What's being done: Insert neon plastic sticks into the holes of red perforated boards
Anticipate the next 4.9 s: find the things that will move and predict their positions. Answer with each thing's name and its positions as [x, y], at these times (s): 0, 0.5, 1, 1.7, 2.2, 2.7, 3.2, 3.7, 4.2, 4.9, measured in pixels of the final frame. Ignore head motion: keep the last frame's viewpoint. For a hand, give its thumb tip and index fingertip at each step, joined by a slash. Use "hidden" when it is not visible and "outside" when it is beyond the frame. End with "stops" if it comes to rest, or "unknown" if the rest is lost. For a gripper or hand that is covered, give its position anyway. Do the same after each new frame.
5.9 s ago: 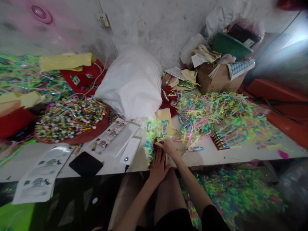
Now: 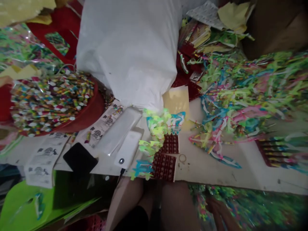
pink plastic stick: [205, 145] [205, 145] [194, 140] [175, 132] [173, 132] [170, 130] [171, 129] hidden hidden hidden
blue plastic stick: [225, 159] [225, 159] [225, 159] [225, 159] [225, 159] [225, 159] [225, 159] [220, 159] [194, 177] [170, 160]

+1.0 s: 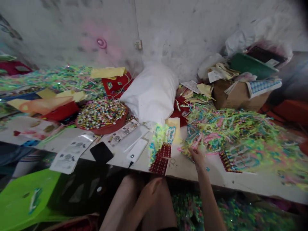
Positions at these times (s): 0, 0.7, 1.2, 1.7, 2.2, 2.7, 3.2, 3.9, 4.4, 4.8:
pink plastic stick: [181, 149] [170, 139] [169, 142] [167, 142] [167, 141] hidden hidden hidden hidden hidden
blue plastic stick: [205, 166] [205, 166] [205, 166] [205, 166] [205, 166] [199, 166] [177, 155] [165, 152] [165, 153] [166, 146]
left hand: [159, 183]/[163, 179] [168, 179]/[169, 166] [169, 180]/[169, 166] [169, 181]/[169, 167] [168, 181]/[169, 166] [168, 182]/[170, 167] [166, 182]/[168, 166] [162, 174]/[161, 160] [164, 171]/[161, 158] outside/[180, 209]

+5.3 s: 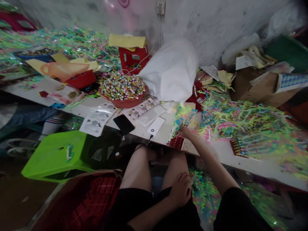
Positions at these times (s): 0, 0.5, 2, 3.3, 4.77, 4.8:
pink plastic stick: [208, 133] [208, 133] [192, 134] [185, 121] hidden hidden
left hand: [191, 190]/[193, 184] [188, 190]/[193, 183] [176, 153]/[180, 144] [179, 148]/[182, 139] [179, 149]/[181, 142] [179, 151]/[181, 144]
right hand: [177, 131]/[176, 133] [185, 133]/[186, 133] [200, 131]/[198, 132] [183, 128]/[180, 126] [197, 150]/[197, 150] [196, 149]/[195, 149]

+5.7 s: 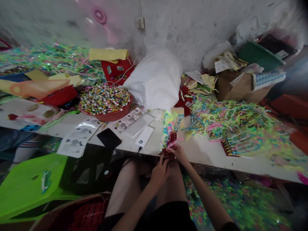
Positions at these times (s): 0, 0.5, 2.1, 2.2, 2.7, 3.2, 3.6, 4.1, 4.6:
light pink plastic stick: [173, 143] [169, 135] [168, 130] [168, 130] [168, 130] hidden hidden hidden hidden
blue plastic stick: hidden hidden hidden hidden [198, 135] [189, 134] [178, 146] [177, 144] [172, 140]
left hand: [167, 166]/[168, 160] [171, 160]/[174, 153] [164, 171]/[169, 164] [164, 173]/[169, 164] [166, 174]/[169, 164] [169, 175]/[170, 165] [169, 176]/[170, 165] [172, 176]/[171, 163] [169, 174]/[170, 164]
right hand: [167, 148]/[169, 148] [167, 147]/[166, 146] [193, 135]/[191, 130] [195, 138]/[192, 134] [201, 145]/[203, 141] [190, 145]/[191, 145] [169, 148]/[167, 150] [168, 148]/[170, 152] [167, 148]/[168, 148]

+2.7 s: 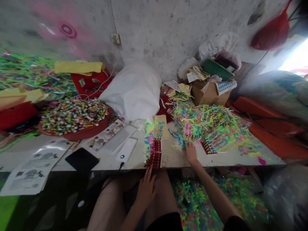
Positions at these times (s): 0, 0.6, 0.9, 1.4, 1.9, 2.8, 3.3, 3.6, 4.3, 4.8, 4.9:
blue plastic stick: [180, 139] [172, 140] [162, 154] [161, 152] [156, 148] hidden hidden hidden hidden hidden hidden
left hand: [152, 186]/[155, 175] [155, 187]/[156, 175] [156, 187]/[156, 175] [158, 187]/[157, 174] [156, 185]/[156, 174] [156, 186]/[157, 174] [143, 159]/[142, 155] [142, 159]/[141, 158] [145, 167]/[142, 162] [145, 166]/[144, 163] [143, 168]/[142, 166]
right hand: [184, 148]/[185, 145] [174, 151]/[174, 150] [153, 158]/[152, 160] [152, 158]/[155, 161] [151, 158]/[153, 158] unknown

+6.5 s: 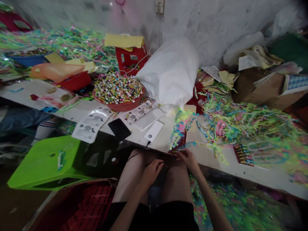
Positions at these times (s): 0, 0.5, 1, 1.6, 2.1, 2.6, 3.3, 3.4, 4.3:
red perforated board: [178, 148] [178, 148] [178, 148] [178, 148] [178, 148] [170, 146] stops
blue plastic stick: [185, 146] [184, 142] [178, 141] hidden hidden hidden hidden hidden hidden
yellow-green plastic stick: [219, 153] [219, 153] [219, 153] [219, 153] [204, 144] [204, 134] [189, 126] [188, 126] [183, 121]
left hand: [162, 165]/[164, 163] [161, 165]/[164, 165] [161, 165]/[164, 165] [184, 165]/[189, 159] [186, 151]/[186, 143] [181, 155]/[183, 145] [184, 148]/[183, 139] [185, 147]/[183, 138] [180, 143]/[182, 134]
right hand: [177, 152]/[178, 153] [176, 151]/[176, 154] [174, 149]/[176, 153] [203, 148]/[202, 144] [209, 144]/[207, 142] [202, 137]/[202, 138] [186, 133]/[183, 135] unknown

